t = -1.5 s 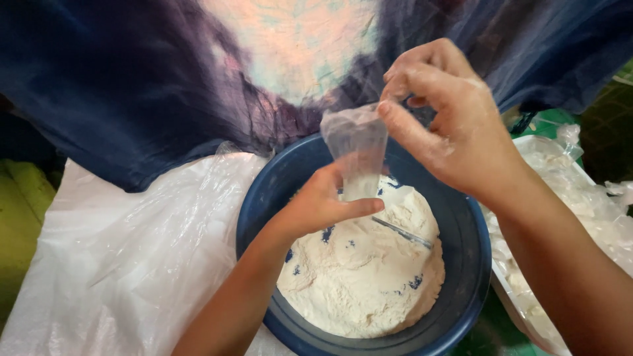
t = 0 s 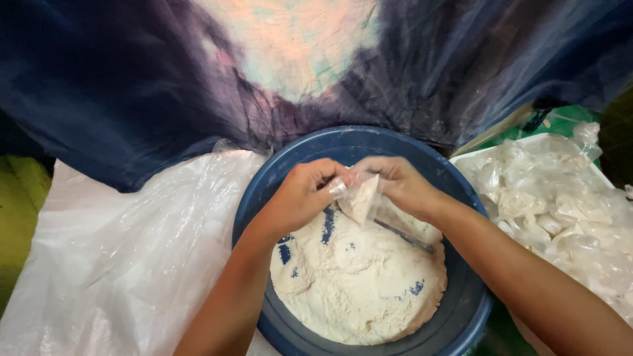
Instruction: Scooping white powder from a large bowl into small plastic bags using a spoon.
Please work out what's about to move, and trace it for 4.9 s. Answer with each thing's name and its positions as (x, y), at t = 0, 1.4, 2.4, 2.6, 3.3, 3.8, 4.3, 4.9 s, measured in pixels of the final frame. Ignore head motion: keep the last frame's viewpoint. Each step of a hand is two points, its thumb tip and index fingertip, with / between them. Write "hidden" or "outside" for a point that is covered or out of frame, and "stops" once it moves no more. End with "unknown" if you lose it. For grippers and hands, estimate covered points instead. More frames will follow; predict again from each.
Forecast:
small clear plastic bag of powder: (360, 198) (359, 161) (355, 172) (371, 160) (511, 200) stops
small clear plastic bag: hidden hidden hidden hidden hidden hidden (209, 169) (280, 136)
left hand: (347, 182)/(354, 182) (362, 177)/(360, 171) (345, 167)/(347, 167) (347, 162)/(348, 158) (311, 145)/(312, 139) (192, 192)/(184, 182) (215, 168)/(206, 165) (270, 144)/(259, 144)
right hand: (355, 186)/(349, 181) (369, 160)/(377, 160) (363, 173)/(363, 172) (392, 146)/(396, 149) (528, 192)/(527, 163) (523, 201)/(522, 180) (523, 209)/(518, 178) (424, 210)/(421, 212)

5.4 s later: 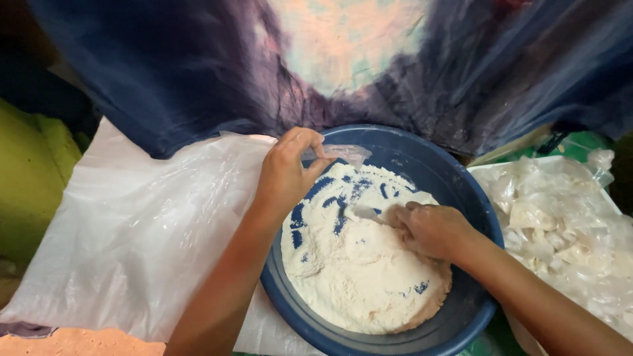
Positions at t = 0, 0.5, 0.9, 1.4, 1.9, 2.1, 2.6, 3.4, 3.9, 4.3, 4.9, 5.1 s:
small clear plastic bag: (338, 153) (336, 151) (337, 151) (337, 149) (335, 151) (336, 152) (344, 160) (339, 159) (317, 118) (328, 86) (338, 137) (348, 129)
metal spoon: (386, 220) (413, 192) (434, 195) (366, 178) (386, 200) (414, 170) (394, 157) (346, 153) (415, 163) (395, 210) (395, 223) (395, 223)
left hand: (328, 161)/(317, 159) (328, 156)/(316, 154) (329, 155)/(316, 154) (328, 153)/(314, 158) (328, 156)/(315, 154) (328, 157)/(316, 155) (339, 168)/(328, 162) (335, 149)/(338, 144) (301, 93)/(299, 90) (299, 15)/(299, 14) (334, 107)/(335, 89) (365, 140)/(366, 118)
right hand: (407, 234)/(407, 222) (435, 199)/(429, 195) (461, 197)/(453, 199) (365, 186)/(361, 190) (415, 201)/(397, 197) (453, 173)/(434, 168) (429, 156)/(418, 152) (364, 134)/(384, 163) (446, 164)/(442, 154) (420, 220)/(410, 203) (350, 105)/(346, 70) (369, 79)/(356, 42)

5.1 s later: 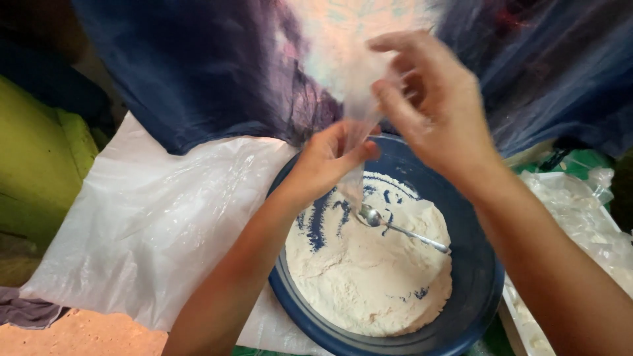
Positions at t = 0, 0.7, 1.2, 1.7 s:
small clear plastic bag: (358, 133) (356, 172) (365, 196) (365, 173)
left hand: (373, 146)/(375, 125) (340, 170)/(341, 165) (365, 182)/(371, 179) (360, 169)/(365, 159)
right hand: (381, 87)/(371, 52) (382, 194)/(384, 192) (372, 172)/(366, 168) (350, 189)/(367, 179)

